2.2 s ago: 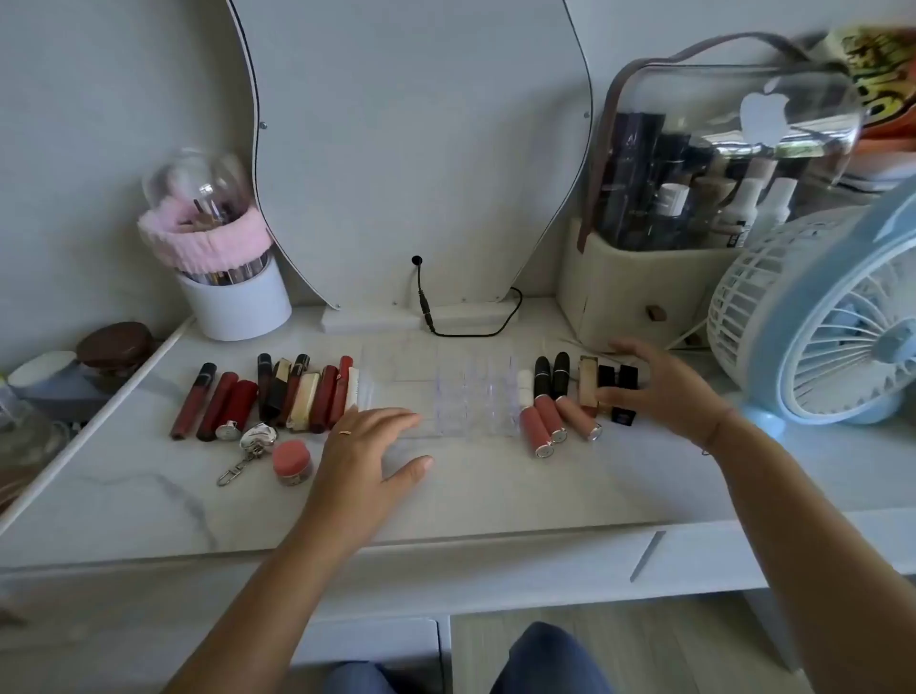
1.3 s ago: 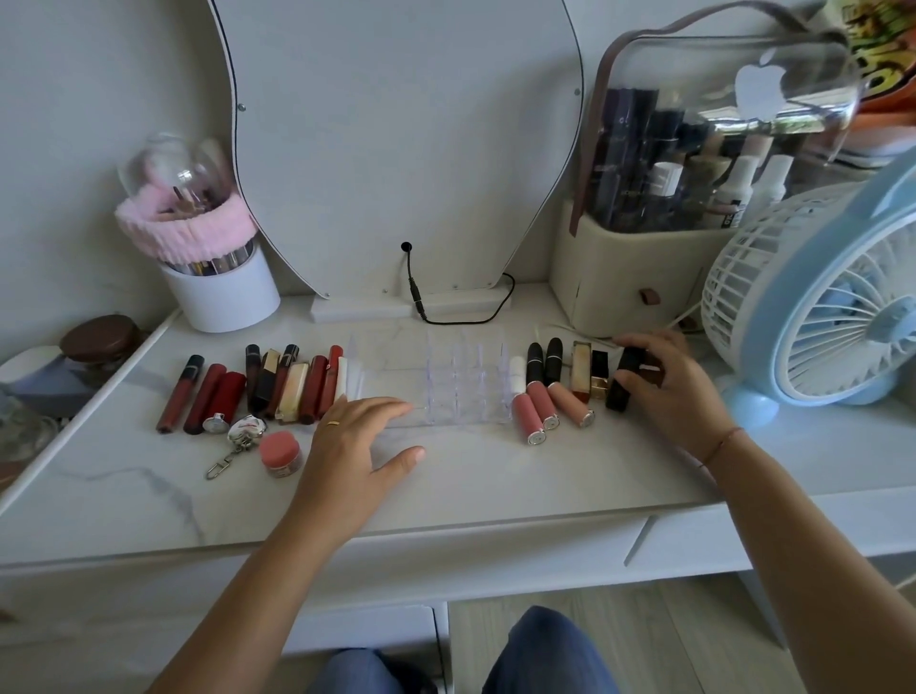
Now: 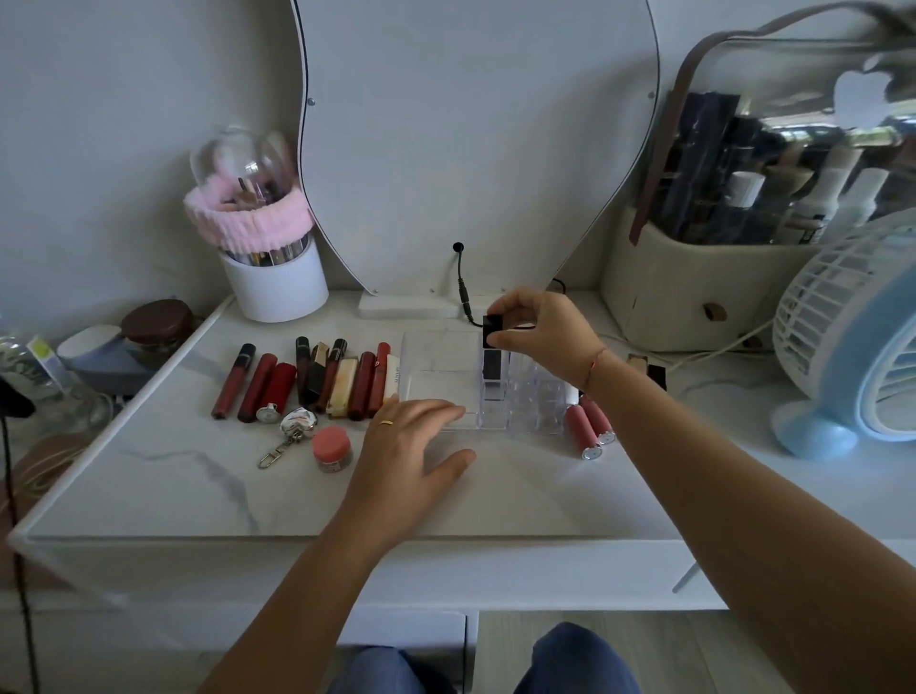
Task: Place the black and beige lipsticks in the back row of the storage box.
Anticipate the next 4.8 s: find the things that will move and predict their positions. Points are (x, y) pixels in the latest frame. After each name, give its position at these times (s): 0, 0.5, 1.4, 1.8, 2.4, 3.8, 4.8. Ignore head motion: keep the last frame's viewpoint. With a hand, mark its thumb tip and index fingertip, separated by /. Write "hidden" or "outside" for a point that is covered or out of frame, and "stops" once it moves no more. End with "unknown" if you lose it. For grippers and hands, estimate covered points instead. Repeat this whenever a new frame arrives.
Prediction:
black bullet-shaped lipstick: (608, 373) (608, 373) (608, 369) (613, 360) (521, 315) (518, 345) (518, 345)
beige lipstick: (644, 388) (644, 388) (644, 388) (644, 388) hidden (637, 384) (566, 297)
right hand: (488, 340)/(489, 315) (645, 342)/(647, 319) (592, 372)/(593, 335) (599, 353)/(601, 317) (518, 298)/(519, 277) (629, 394)/(629, 345) (569, 284)/(569, 252)

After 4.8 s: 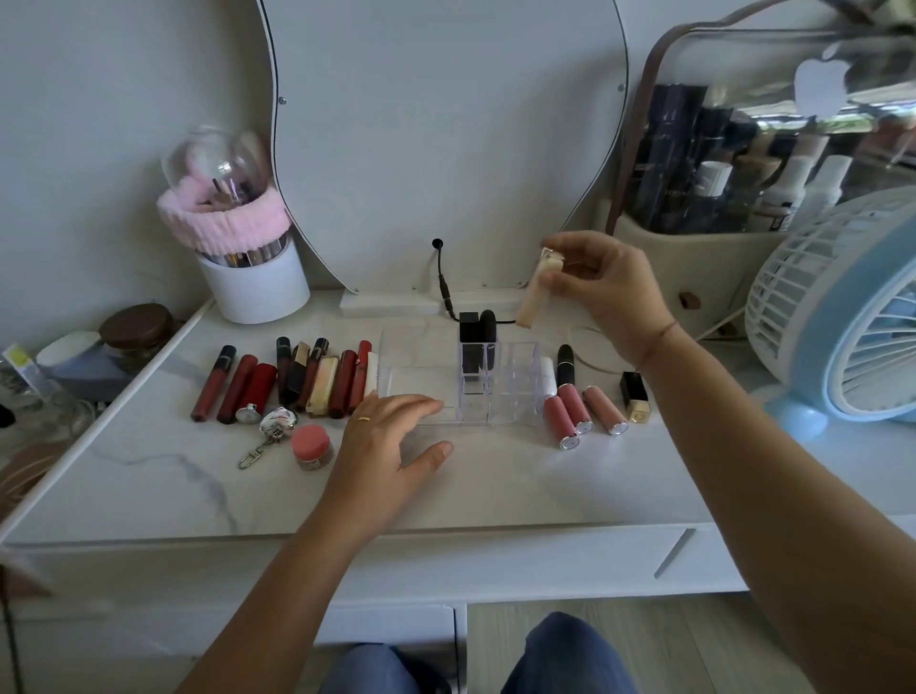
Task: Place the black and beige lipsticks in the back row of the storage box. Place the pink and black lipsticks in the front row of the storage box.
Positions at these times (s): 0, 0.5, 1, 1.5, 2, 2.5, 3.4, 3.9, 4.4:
beige lipstick: (538, 289) (520, 343) stops
peach lipstick with silver end: (604, 409) (604, 409) (604, 409) (602, 405) (490, 365) (477, 370) (474, 393) stops
black and gold lipstick: (634, 396) (634, 396) (634, 396) (634, 396) (634, 396) (634, 396) (645, 391) (635, 386) (612, 366)
right hand: (542, 277)/(542, 244) (516, 333)/(508, 307) (591, 386)/(582, 363) (587, 389)/(580, 377) (494, 352)/(489, 332) (479, 358)/(474, 337) (616, 399)/(642, 366) (621, 390)/(642, 364) (604, 366)/(605, 349)

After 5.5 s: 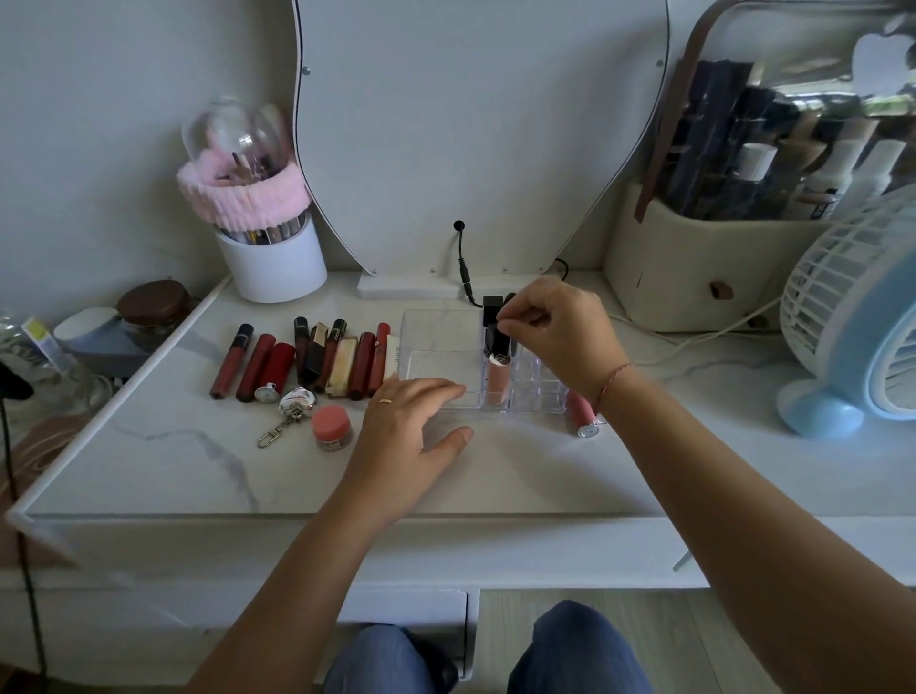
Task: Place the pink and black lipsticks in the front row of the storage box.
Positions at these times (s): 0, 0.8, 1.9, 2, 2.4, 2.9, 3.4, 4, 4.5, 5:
black bullet-shaped lipstick: hidden (591, 353) (531, 324) (524, 340) stops
white lipstick: (570, 364) (570, 364) (570, 364) (570, 364) (570, 364) (570, 360) (594, 326) (556, 329) (554, 340) (554, 340)
right hand: (504, 323)/(503, 316) (575, 339)/(591, 335) (527, 321)/(531, 295) (526, 327)/(525, 308) (583, 320)/(587, 302) (565, 350)/(562, 337) (583, 313)/(585, 307) (551, 325)/(557, 317) (572, 351)/(577, 325) (603, 401)/(614, 397)

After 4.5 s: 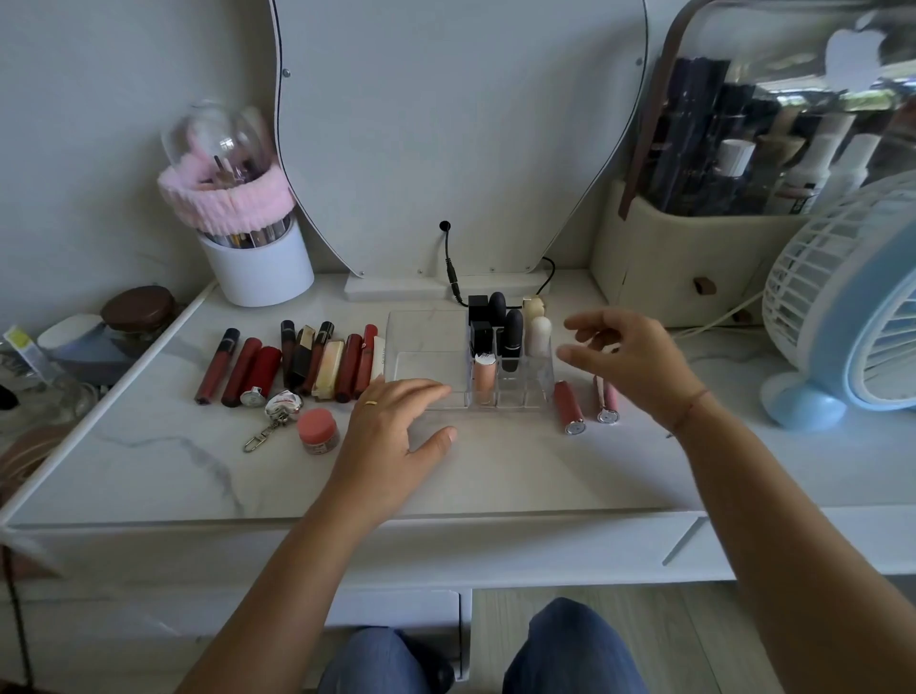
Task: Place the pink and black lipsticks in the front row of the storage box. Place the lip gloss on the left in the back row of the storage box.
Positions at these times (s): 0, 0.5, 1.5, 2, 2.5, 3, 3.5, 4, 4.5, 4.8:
pink lipstick with silver end: (605, 399) (610, 397) (601, 356) (512, 369) (513, 379) stops
pink lipstick with silver end: (568, 408) (568, 408) (568, 408) (568, 408) (568, 408) (572, 406) (539, 363) (539, 377) stops
left hand: (452, 423)/(449, 379) (449, 423)/(449, 380) (452, 422)/(449, 379) (453, 421)/(450, 379) (452, 422)/(449, 379) (452, 423)/(449, 378) (452, 422)/(449, 379) (428, 393)/(424, 350) (229, 334)/(215, 343) (229, 338)/(222, 359)
right hand: (558, 349)/(562, 323) (589, 398)/(601, 394) (589, 353)/(596, 325) (506, 367)/(504, 346) (555, 358)/(562, 336) (562, 390)/(563, 378) (533, 358)/(536, 334) (527, 382)/(545, 338) (532, 409)/(539, 360) (534, 407)/(541, 363)

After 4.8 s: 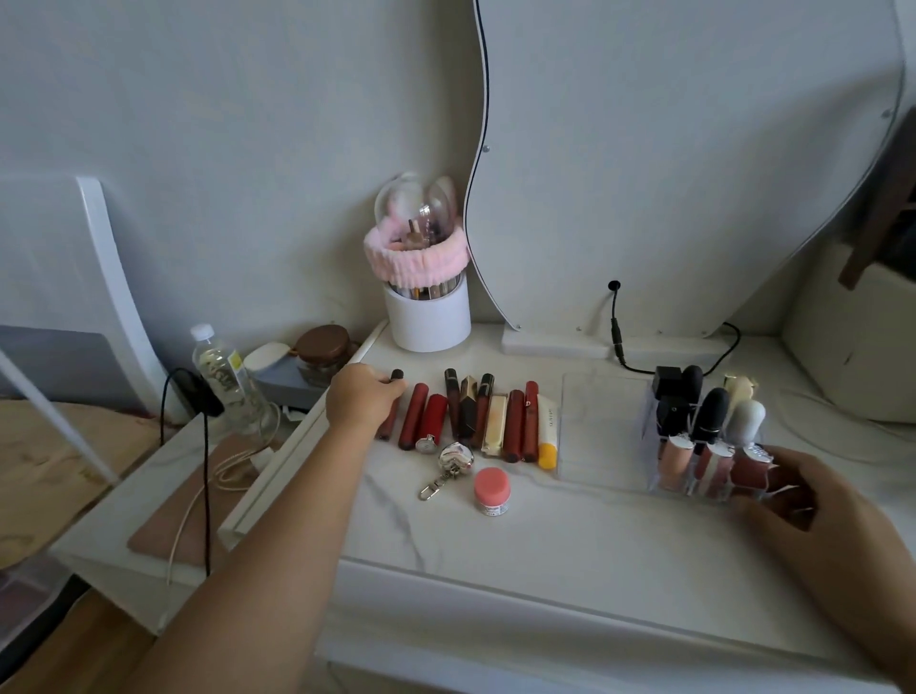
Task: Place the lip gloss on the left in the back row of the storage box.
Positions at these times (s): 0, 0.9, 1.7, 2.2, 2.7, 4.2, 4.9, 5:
red lip gloss with black cap: (389, 406) (579, 363) (584, 380) stops
red lip gloss with black cap: (454, 401) (454, 401) (454, 401) (454, 401) hidden (591, 294) (605, 383) (604, 384)
left hand: (401, 381)/(394, 400) (575, 342)/(575, 331) (590, 364)/(586, 344) (589, 367)/(583, 346) (524, 337)/(517, 319) (577, 217)/(583, 208) (627, 339)/(623, 324) (627, 339)/(623, 324)

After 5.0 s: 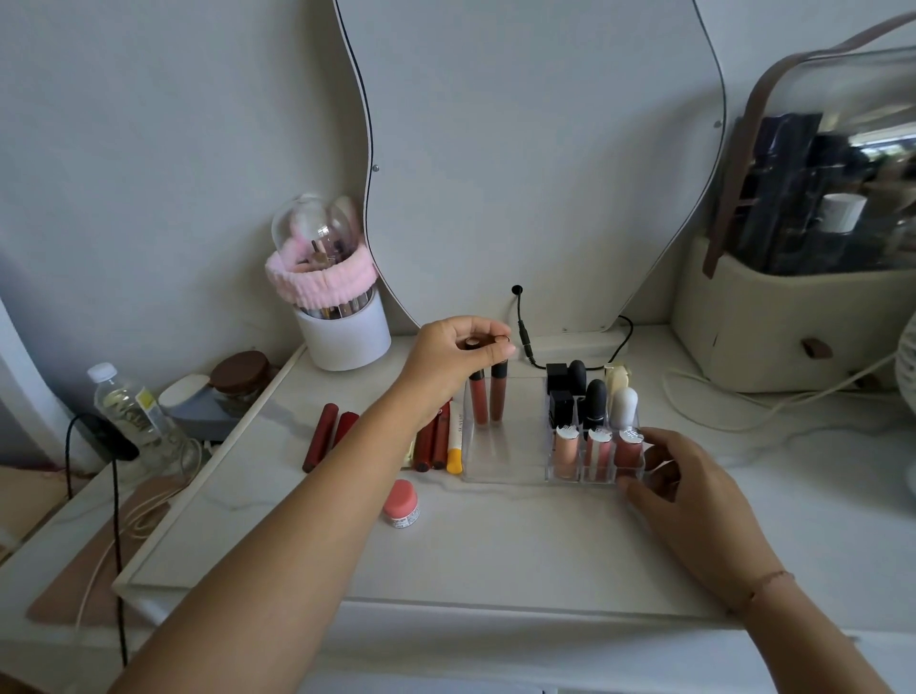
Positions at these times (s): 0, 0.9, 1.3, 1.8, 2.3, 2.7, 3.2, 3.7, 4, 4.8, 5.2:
red lip gloss with black cap: (394, 424) (394, 424) (394, 424) (391, 427) (403, 366) (492, 294) (513, 359) (512, 383) stops
dark red lip gloss tube: (321, 438) (321, 438) (321, 438) (321, 438) (321, 438) (321, 438) (321, 438) (321, 438) (321, 438) (326, 442) (326, 406)
left hand: (514, 343)/(511, 328) (508, 348)/(502, 324) (380, 329)/(377, 325) (428, 387)/(403, 394) (414, 323)/(414, 320) (485, 241)/(490, 233) (523, 320)/(522, 307) (523, 350)/(520, 330) (522, 354)/(518, 329) (350, 407)/(338, 409) (338, 373)/(337, 371)

